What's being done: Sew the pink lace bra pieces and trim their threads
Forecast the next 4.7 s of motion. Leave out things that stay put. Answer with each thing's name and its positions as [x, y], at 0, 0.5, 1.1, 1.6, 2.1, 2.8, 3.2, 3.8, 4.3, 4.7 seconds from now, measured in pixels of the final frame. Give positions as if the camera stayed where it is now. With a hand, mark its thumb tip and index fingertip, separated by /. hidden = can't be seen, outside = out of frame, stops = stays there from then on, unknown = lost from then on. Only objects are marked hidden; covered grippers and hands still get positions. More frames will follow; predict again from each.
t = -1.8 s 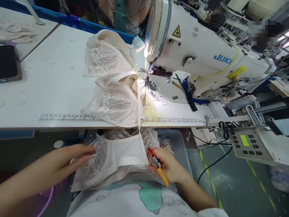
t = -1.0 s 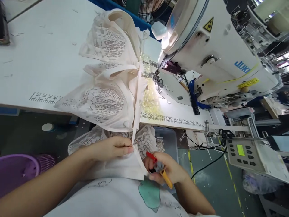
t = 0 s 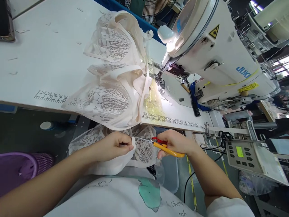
scissors with orange and red handles: [159, 144] [159, 148] [154, 147] [162, 152] [160, 152] [156, 154] [159, 157] [162, 157] [171, 151] [168, 161]
pale pink lace bra: [111, 158] [126, 152] [133, 153] [130, 150] [134, 152] [130, 153] [133, 152] [135, 154] [135, 152] [127, 150]
left hand: [134, 147]/[124, 152] [138, 143]/[140, 147] [143, 149]/[148, 152] [141, 142]/[141, 135] [134, 141]/[135, 138] [146, 145]/[141, 150] [145, 139]/[141, 143] [152, 144]/[146, 146] [159, 148]/[150, 152] [156, 146]/[149, 151]
right hand: [154, 159]/[167, 145] [151, 158]/[151, 150] [146, 154]/[150, 149] [150, 154]/[151, 152] [150, 152]/[152, 152] [145, 159]/[150, 153] [149, 160]/[150, 150] [150, 154]/[155, 156] [170, 168]/[164, 159] [174, 182]/[168, 170]

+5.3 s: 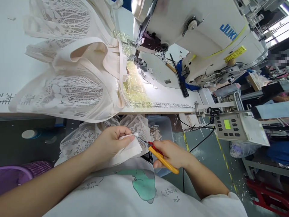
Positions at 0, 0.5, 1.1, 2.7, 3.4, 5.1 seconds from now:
scissors with orange and red handles: [154, 149] [154, 149] [154, 148] [222, 136] [128, 78] [143, 164]
pale pink lace bra: [102, 148] [104, 147] [108, 145] [82, 159] [129, 138] [129, 138]
pale pink lace bra: [72, 89] [72, 89] [72, 89] [72, 89] [88, 91] [112, 161]
left hand: [135, 137]/[128, 143] [137, 136]/[130, 142] [138, 136]/[131, 143] [75, 170]/[93, 156] [76, 49]/[66, 29] [93, 172]/[104, 161]
right hand: [147, 170]/[160, 154] [148, 168]/[159, 154] [147, 160]/[158, 154] [196, 136]/[195, 142] [122, 84]/[131, 85] [143, 172]/[153, 164]

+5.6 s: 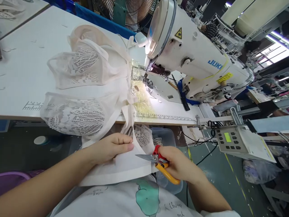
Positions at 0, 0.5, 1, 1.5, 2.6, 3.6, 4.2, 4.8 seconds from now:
scissors with orange and red handles: [159, 163] [158, 142] [152, 136] hidden [154, 150] [157, 150] [163, 151] [162, 152]
pale pink lace bra: [118, 164] [119, 161] [114, 163] [121, 154] [124, 156] [136, 160] [130, 155] [132, 153]
left hand: [138, 145]/[125, 153] [136, 145]/[124, 150] [132, 146]/[120, 150] [131, 143]/[132, 150] [132, 140]/[131, 137] [144, 150]/[149, 147] [148, 141]/[139, 146] [153, 139]/[149, 141]
right hand: [158, 165]/[166, 165] [159, 157]/[161, 149] [149, 151]/[160, 138] unknown

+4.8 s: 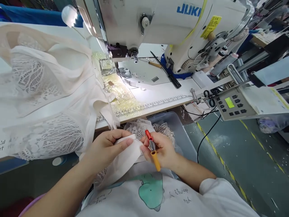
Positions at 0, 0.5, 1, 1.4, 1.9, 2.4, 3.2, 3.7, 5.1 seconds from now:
scissors with orange and red handles: [152, 149] [154, 143] [153, 145] [158, 148] [158, 148] [159, 147] [160, 143] [159, 148] [149, 141]
pale pink lace bra: [120, 160] [122, 157] [123, 162] [119, 167] [120, 166] [120, 166] [123, 159] [124, 157] [123, 161]
left hand: [135, 140]/[134, 142] [134, 138]/[131, 140] [138, 142]/[135, 149] [138, 142]/[132, 152] [137, 143]/[134, 151] [138, 143]/[132, 151] [139, 143]/[136, 147] [140, 141]/[139, 143] [137, 140]/[134, 135]
right hand: [141, 148]/[148, 149] [137, 147]/[148, 146] [156, 167]/[157, 151] [160, 167]/[167, 152] [160, 167]/[168, 150] [156, 162]/[169, 150] [154, 161]/[167, 145] [153, 168]/[164, 150] [138, 147]/[151, 146]

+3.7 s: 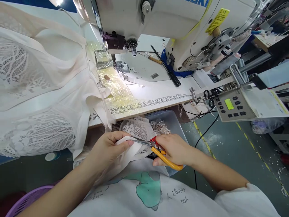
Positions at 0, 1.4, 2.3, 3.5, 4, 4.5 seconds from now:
scissors with orange and red handles: [155, 148] [145, 142] [229, 129] [124, 186] [133, 197] [149, 173]
pale pink lace bra: [117, 159] [117, 162] [88, 176] [99, 159] stops
pale pink lace bra: [43, 130] [43, 130] [43, 130] [35, 204] [72, 203] [89, 191]
left hand: [135, 142]/[134, 143] [132, 141]/[130, 134] [70, 197]/[76, 180] unknown
right hand: [148, 168]/[160, 150] [133, 148]/[146, 147] [197, 129]/[201, 134] outside/[119, 194] outside/[130, 202] [131, 185]/[138, 178]

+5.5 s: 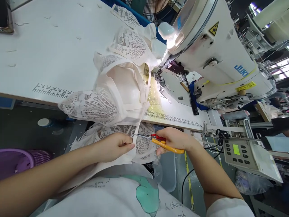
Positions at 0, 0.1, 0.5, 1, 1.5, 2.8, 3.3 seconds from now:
scissors with orange and red handles: [157, 140] [158, 140] [160, 138] [161, 145] [163, 148] stops
pale pink lace bra: [106, 160] [107, 159] [126, 160] [133, 155] [130, 155] [144, 154] [136, 153]
left hand: [136, 145]/[123, 150] [135, 144]/[123, 151] [135, 145]/[131, 158] [137, 138]/[142, 141] [134, 136]/[131, 138] [151, 147]/[156, 145] [151, 138]/[142, 142]
right hand: [152, 156]/[165, 143] [153, 156]/[167, 142] [151, 149]/[152, 145] [150, 155]/[153, 148] [150, 148]/[158, 150] [152, 144]/[156, 146] [153, 150]/[155, 146]

